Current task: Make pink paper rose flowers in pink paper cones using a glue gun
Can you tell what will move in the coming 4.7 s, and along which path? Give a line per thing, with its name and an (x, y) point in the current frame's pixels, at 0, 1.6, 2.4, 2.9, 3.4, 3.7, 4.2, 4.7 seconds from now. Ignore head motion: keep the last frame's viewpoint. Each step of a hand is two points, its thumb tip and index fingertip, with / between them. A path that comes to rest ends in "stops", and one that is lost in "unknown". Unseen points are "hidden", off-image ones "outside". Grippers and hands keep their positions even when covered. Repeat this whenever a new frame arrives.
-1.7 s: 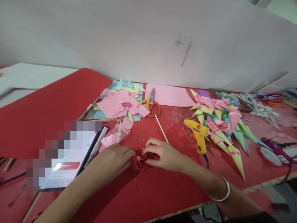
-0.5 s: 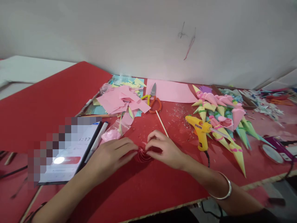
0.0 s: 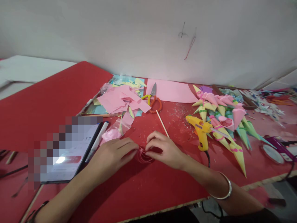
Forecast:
left hand: (135, 149)/(136, 153) (76, 131)/(85, 127) (139, 148)/(143, 146) (138, 148)/(140, 149) (138, 146)/(143, 150) (138, 148)/(143, 151) (138, 151)/(144, 152) (138, 149)/(142, 152)

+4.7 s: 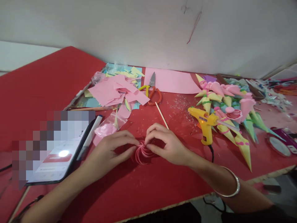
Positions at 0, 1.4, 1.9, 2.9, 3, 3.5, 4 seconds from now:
left hand: (135, 145)/(139, 148) (140, 150)/(139, 155) (140, 150)/(141, 153) (139, 147)/(142, 150) (139, 147)/(141, 151) (139, 149)/(142, 153) (139, 147)/(142, 155)
right hand: (147, 145)/(146, 148) (147, 147)/(150, 150) (145, 148)/(147, 151) (145, 147)/(147, 149) (144, 148)/(147, 150) stops

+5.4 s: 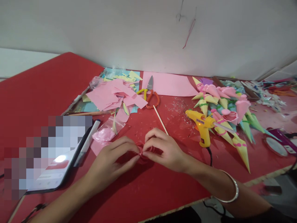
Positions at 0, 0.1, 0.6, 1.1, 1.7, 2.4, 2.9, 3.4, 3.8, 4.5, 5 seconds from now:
pink paper rose: (142, 153) (141, 153) (142, 156) (139, 151) (139, 155) (138, 155) (139, 155) (140, 153) (140, 147) (141, 150) (140, 155)
left hand: (136, 153)/(139, 156) (136, 154)/(139, 156) (140, 156)/(139, 159) (140, 156)/(139, 161) (135, 153)/(136, 159) (132, 149)/(127, 158) (119, 143)/(120, 157) (128, 143)/(130, 148) (129, 145)/(131, 150) (126, 145)/(126, 152) (64, 125)/(62, 131)
right hand: (142, 153)/(142, 156) (142, 153)/(142, 156) (142, 156)/(143, 158) (142, 158)/(140, 160) (142, 157)/(140, 159) (143, 154)/(142, 157) (144, 153)/(144, 156) (147, 149)/(144, 149) (146, 149)/(143, 141) (140, 146)/(135, 144) (142, 146)/(135, 146)

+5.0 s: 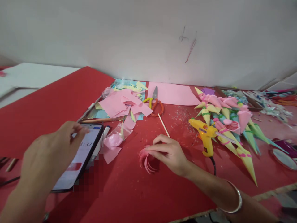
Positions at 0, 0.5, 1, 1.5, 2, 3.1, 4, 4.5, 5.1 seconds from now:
pink paper rose: (148, 160) (149, 154) (151, 160) (148, 157) (148, 158) (147, 158) (146, 160) (146, 157) (145, 155)
left hand: (83, 129)/(80, 134) (112, 137)/(108, 148) (159, 168)/(159, 141) (154, 155)/(157, 152) (155, 156)/(156, 156) (150, 157)/(151, 150) (149, 158)/(154, 154) (148, 157)/(154, 150) (147, 157)/(151, 143)
right hand: (150, 152)/(143, 151) (152, 153)/(147, 152) (154, 153)/(146, 154) (153, 151)/(146, 154) (158, 141)/(152, 139) (150, 164)/(148, 161) (158, 150)/(153, 154) (159, 146)/(158, 153) (159, 147)/(150, 153)

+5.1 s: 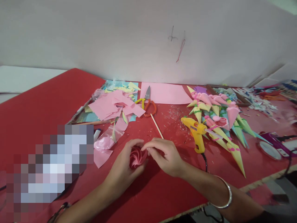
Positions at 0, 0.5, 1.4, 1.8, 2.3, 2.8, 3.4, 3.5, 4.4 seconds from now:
pink paper rose: (137, 157) (137, 157) (139, 159) (141, 155) (146, 152) (147, 151) (149, 148) stops
left hand: (139, 159)/(143, 145) (141, 158)/(143, 145) (145, 164)/(146, 142) (145, 159)/(144, 144) (140, 159)/(144, 145) (139, 152)/(145, 147) (137, 152)/(140, 140) (138, 152)/(140, 141) (137, 150)/(139, 140)
right hand: (150, 148)/(141, 155) (153, 143)/(156, 151) (137, 166)/(133, 157) (144, 155)/(139, 150) (141, 168)/(136, 141) (143, 162)/(136, 137) (142, 155)/(144, 143) (142, 156)/(144, 143) (145, 156)/(141, 147)

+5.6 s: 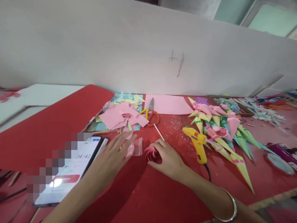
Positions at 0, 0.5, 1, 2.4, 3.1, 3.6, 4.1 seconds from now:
pink paper cone: hidden hidden (120, 156) (141, 167) (143, 177) (141, 180) (142, 194)
right hand: (150, 162)/(149, 150) (150, 161)/(150, 152) (150, 162)/(150, 151) (142, 182)/(140, 175) (137, 196)/(130, 163) (139, 200)/(136, 181) (149, 202)/(146, 196)

